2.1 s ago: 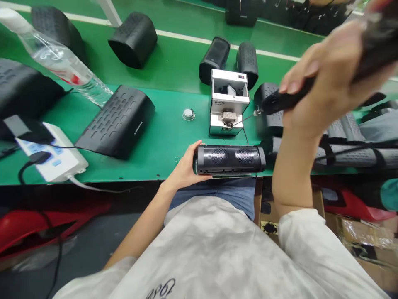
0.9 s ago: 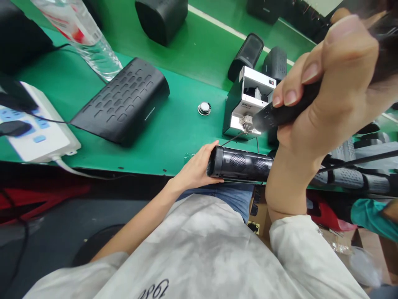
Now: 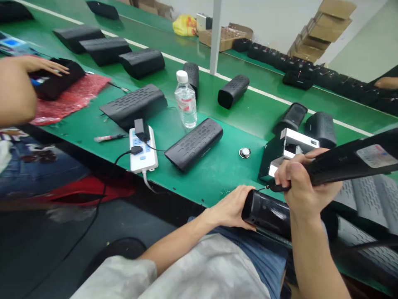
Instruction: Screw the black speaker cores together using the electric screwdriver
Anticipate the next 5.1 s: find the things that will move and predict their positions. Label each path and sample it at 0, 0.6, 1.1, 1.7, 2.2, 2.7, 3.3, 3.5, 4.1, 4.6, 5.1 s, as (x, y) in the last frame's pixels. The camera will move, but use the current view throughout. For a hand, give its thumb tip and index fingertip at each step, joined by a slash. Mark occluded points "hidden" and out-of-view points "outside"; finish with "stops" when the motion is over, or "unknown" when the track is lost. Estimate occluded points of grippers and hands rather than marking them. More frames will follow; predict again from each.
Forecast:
black electric screwdriver: (336, 164) outside outside outside outside (359, 181) outside outside outside outside outside
black speaker core with mesh grille: (272, 214) (280, 217) (278, 216) (278, 216) (278, 216) (276, 214) (279, 216) (279, 216) (277, 215) (275, 217) (273, 215)
left hand: (258, 234)/(259, 192) (254, 223)/(257, 187) (252, 223)/(255, 187) (252, 224)/(256, 187) (253, 225)/(258, 188) (252, 225)/(256, 187) (253, 225)/(258, 187) (253, 224)/(257, 187) (253, 223)/(255, 187) (251, 221)/(253, 187) (250, 222)/(250, 187)
right hand: (286, 161)/(305, 160) outside outside outside (331, 169)/(341, 159) (316, 173)/(326, 168) outside (379, 138)/outside outside outside (387, 194)/outside

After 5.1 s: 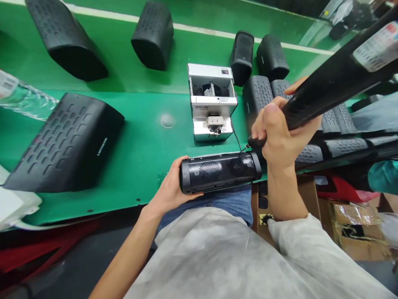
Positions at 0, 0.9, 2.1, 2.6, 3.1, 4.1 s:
black electric screwdriver: (326, 85) outside (375, 69) outside hidden hidden
black speaker core with mesh grille: (220, 172) (221, 171) (217, 172) (214, 171) (210, 171) (223, 170)
right hand: (268, 107)/(288, 96) (225, 9)/outside (298, 89)/(316, 80) unknown

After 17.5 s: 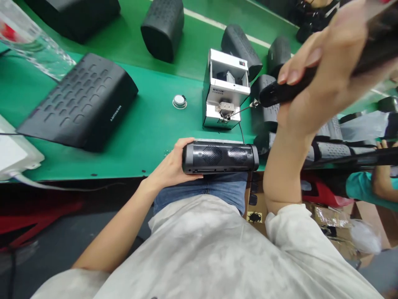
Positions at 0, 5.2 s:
black electric screwdriver: (342, 65) (334, 128)
black speaker core with mesh grille: (220, 158) (171, 167)
left hand: (201, 176)/(194, 139) (149, 187)/(137, 149)
right hand: outside/(301, 16) (311, 113)/(324, 114)

